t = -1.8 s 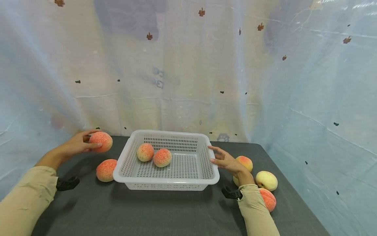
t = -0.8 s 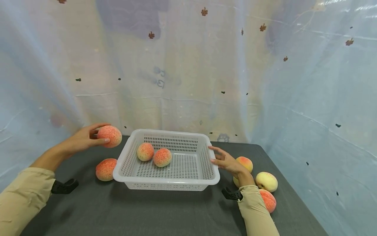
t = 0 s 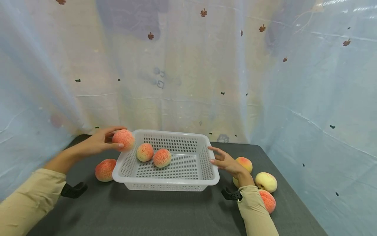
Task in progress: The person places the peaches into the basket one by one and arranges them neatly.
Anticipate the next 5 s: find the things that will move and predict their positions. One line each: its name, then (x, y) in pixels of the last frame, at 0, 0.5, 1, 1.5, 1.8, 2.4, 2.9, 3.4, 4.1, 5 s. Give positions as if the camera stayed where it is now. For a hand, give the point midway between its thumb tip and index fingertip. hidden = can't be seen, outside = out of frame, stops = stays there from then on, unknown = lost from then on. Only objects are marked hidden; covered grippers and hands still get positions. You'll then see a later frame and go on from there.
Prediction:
round red speckled peach: (124, 140) (132, 145) (139, 151) (142, 154) (142, 158) (143, 162) (142, 165) stops
left hand: (122, 137) (131, 142) (138, 148) (142, 152) (142, 156) (142, 162) (142, 164) (141, 165) (142, 159) (134, 149)

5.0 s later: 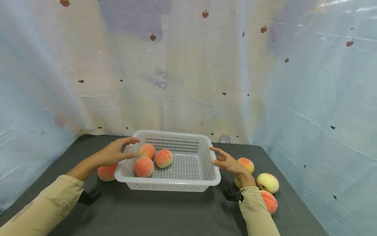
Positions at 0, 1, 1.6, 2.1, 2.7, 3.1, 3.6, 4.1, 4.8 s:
oval red-orange peach: (108, 172) (108, 172) (108, 172) (110, 169) (110, 168) (110, 166) (107, 161) (103, 155) (103, 151)
left hand: (136, 149) (116, 150) (114, 158) (112, 164) (110, 167) (109, 164) (105, 160) (100, 154) (99, 150)

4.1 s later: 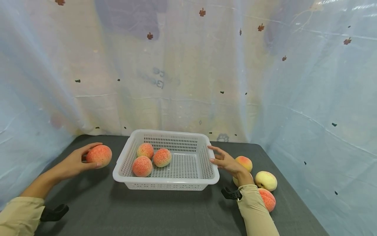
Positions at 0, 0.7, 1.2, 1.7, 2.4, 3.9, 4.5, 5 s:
oval red-orange peach: (99, 156) (99, 152) (101, 151) (104, 151) (112, 151) (146, 154) (152, 159) (156, 161)
left hand: (98, 155) (97, 151) (99, 149) (102, 150) (111, 149) (146, 153) (152, 158) (156, 160)

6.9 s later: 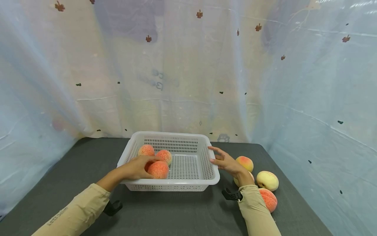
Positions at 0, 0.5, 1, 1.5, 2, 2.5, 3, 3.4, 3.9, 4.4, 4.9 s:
left hand: (157, 170) (156, 173) (155, 173) (155, 173) (155, 172) (156, 169) (156, 162) (155, 158) (153, 149) (142, 140) (136, 135)

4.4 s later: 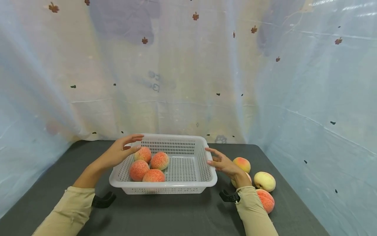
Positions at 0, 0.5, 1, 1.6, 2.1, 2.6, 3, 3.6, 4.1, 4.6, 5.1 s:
left hand: (138, 142) (133, 137) (126, 140) (125, 150) stops
right hand: (204, 155) (204, 155) (204, 155) (204, 156) (204, 155) (220, 153) (247, 157) (266, 168) (264, 174) (261, 177) (261, 172)

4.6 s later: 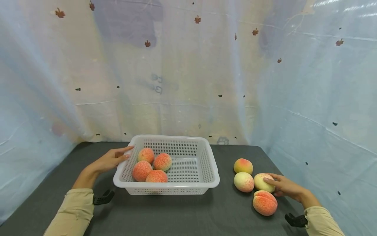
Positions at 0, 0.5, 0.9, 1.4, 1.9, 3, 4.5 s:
pale yellow peach: (265, 183) (264, 178) (265, 167) (247, 153) (224, 146) (197, 135) (182, 144)
right hand: (263, 178) (263, 173) (264, 162) (246, 150) (223, 143) (194, 132) (178, 142)

